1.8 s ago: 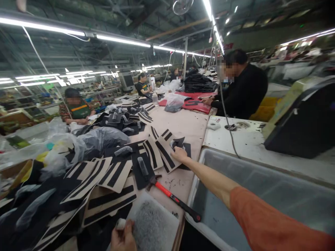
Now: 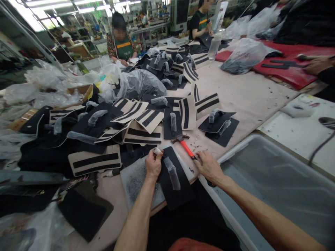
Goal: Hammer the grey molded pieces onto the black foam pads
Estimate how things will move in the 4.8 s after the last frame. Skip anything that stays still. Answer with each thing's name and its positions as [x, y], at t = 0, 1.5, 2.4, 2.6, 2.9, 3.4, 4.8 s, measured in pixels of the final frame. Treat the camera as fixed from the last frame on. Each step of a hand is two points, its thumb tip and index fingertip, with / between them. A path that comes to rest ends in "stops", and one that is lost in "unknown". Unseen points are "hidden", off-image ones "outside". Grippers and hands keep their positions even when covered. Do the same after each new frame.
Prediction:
red-handled claw hammer: [193, 156] [196, 143] [195, 152] [193, 149] [197, 157] [197, 157] [188, 160]
small white-wrapped metal punch: [157, 151] [163, 154] [163, 154] [162, 153] [157, 151] [144, 151] [162, 158]
black pad with grey handle: [173, 177] [173, 177] [173, 177] [173, 177] [174, 179] [173, 183] [175, 188]
left hand: [161, 152]/[161, 150] [165, 155]/[165, 152] [165, 156]/[165, 152] [165, 156]/[163, 148] [161, 151]/[160, 150] [150, 151]/[146, 146] [165, 160]/[166, 157]
right hand: [195, 160]/[195, 156] [195, 151]/[196, 155] [197, 154]/[199, 158] [190, 161]/[185, 153] [173, 179]/[170, 178] [164, 174]/[167, 161] [190, 161]/[195, 163]

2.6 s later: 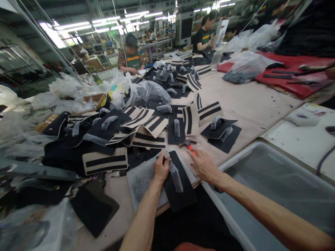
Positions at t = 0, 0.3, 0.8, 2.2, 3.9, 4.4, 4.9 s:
red-handled claw hammer: [195, 153] [198, 161] [198, 161] [190, 162] [201, 158] stops
small white-wrapped metal punch: [166, 157] [162, 154] [150, 153] [166, 161] hidden [157, 157] [158, 156]
black pad with grey handle: [177, 181] [177, 182] [177, 185] [178, 187] [167, 47] hidden hidden
left hand: [169, 159]/[168, 152] [165, 155]/[164, 154] [155, 153]/[152, 149] [168, 163]/[169, 161] unknown
right hand: [193, 165]/[187, 157] [176, 180]/[174, 179] [168, 176]/[171, 164] [191, 163]/[196, 165] [186, 50]/[190, 47] [185, 131]/[187, 129] [176, 119]/[176, 115]

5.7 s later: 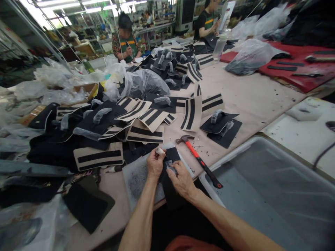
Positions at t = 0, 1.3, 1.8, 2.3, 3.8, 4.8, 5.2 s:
red-handled claw hammer: [198, 158] [201, 150] [230, 122] [199, 152] [199, 155] [198, 151] [199, 158]
small white-wrapped metal punch: [160, 151] [166, 154] [166, 153] [167, 154] [153, 151] [157, 152] [159, 152]
left hand: [165, 152]/[161, 148] [168, 156]/[170, 152] [168, 156]/[170, 153] [169, 157]/[170, 153] [158, 151]/[156, 149] [161, 153]/[160, 151] [164, 154]/[161, 151]
right hand: [169, 169]/[169, 168] [196, 148]/[196, 155] [212, 140]/[208, 144] [197, 152]/[198, 154] [164, 172]/[168, 162] [199, 156]/[200, 154] [191, 157]/[193, 158]

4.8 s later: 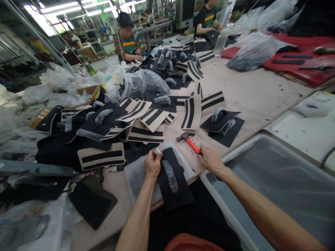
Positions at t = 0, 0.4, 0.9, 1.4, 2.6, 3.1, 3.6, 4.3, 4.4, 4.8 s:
red-handled claw hammer: [198, 151] [198, 157] [189, 151] [194, 149] [198, 151] stops
small white-wrapped metal punch: [157, 152] [159, 152] [162, 155] [162, 154] [140, 146] [143, 150] [146, 153] [139, 155] [141, 156] [155, 154]
black pad with grey handle: [173, 178] [173, 178] [173, 178] [173, 178] hidden [145, 26] hidden hidden hidden hidden
black pad with grey handle: [191, 113] [191, 113] [191, 113] [191, 113] [191, 113] [191, 113] [192, 113] [175, 178] [174, 180] [167, 180]
left hand: [161, 153]/[160, 150] [164, 154]/[161, 150] [164, 156]/[165, 153] [164, 157]/[165, 153] [144, 145]/[144, 146] unknown
right hand: [200, 155]/[201, 153] [191, 156]/[193, 157] [188, 154]/[195, 158] [193, 153]/[196, 157] unknown

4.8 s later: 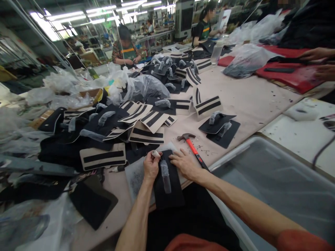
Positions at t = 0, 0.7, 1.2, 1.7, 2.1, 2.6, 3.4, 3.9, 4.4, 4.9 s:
red-handled claw hammer: [196, 153] [194, 152] [191, 145] [183, 158] [193, 151] [195, 153] [195, 153] [195, 152] [191, 147] [187, 164]
small white-wrapped metal punch: [155, 154] [155, 153] [161, 154] [161, 157] [161, 155] [145, 150] [158, 154] [159, 154] [163, 157] [163, 160]
left hand: [160, 154]/[158, 152] [159, 153]/[157, 151] [164, 158]/[163, 152] [163, 157]/[164, 154] [163, 157]/[163, 152] [151, 148]/[148, 149] [161, 154]/[160, 153] [163, 156]/[163, 154] [165, 160]/[167, 157] [165, 161]/[167, 159]
right hand: [178, 165]/[170, 164] [196, 155]/[195, 152] [188, 151]/[192, 156] [183, 157]/[189, 161] [193, 153]/[195, 156] [165, 176]/[164, 177] [174, 164]/[174, 166] [196, 158]/[198, 156] [188, 154]/[192, 159] [190, 163]/[195, 167]

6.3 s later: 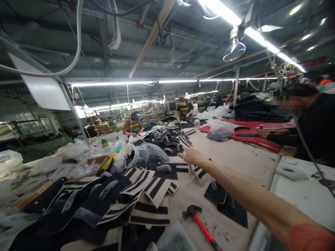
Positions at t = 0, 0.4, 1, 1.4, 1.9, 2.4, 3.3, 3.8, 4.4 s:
red-handled claw hammer: [206, 232] [206, 232] [206, 232] [206, 232] [206, 232] [213, 242] [203, 219] [212, 242] [214, 241]
small white-wrapped metal punch: hidden [155, 248] [155, 246] [148, 248] [165, 243] [167, 244] [173, 248] [173, 248] [147, 240]
black pad with grey handle: [215, 191] [222, 188] [207, 233] outside outside outside stops
right hand: [179, 153]/[184, 150] [225, 193]/[227, 188] unknown

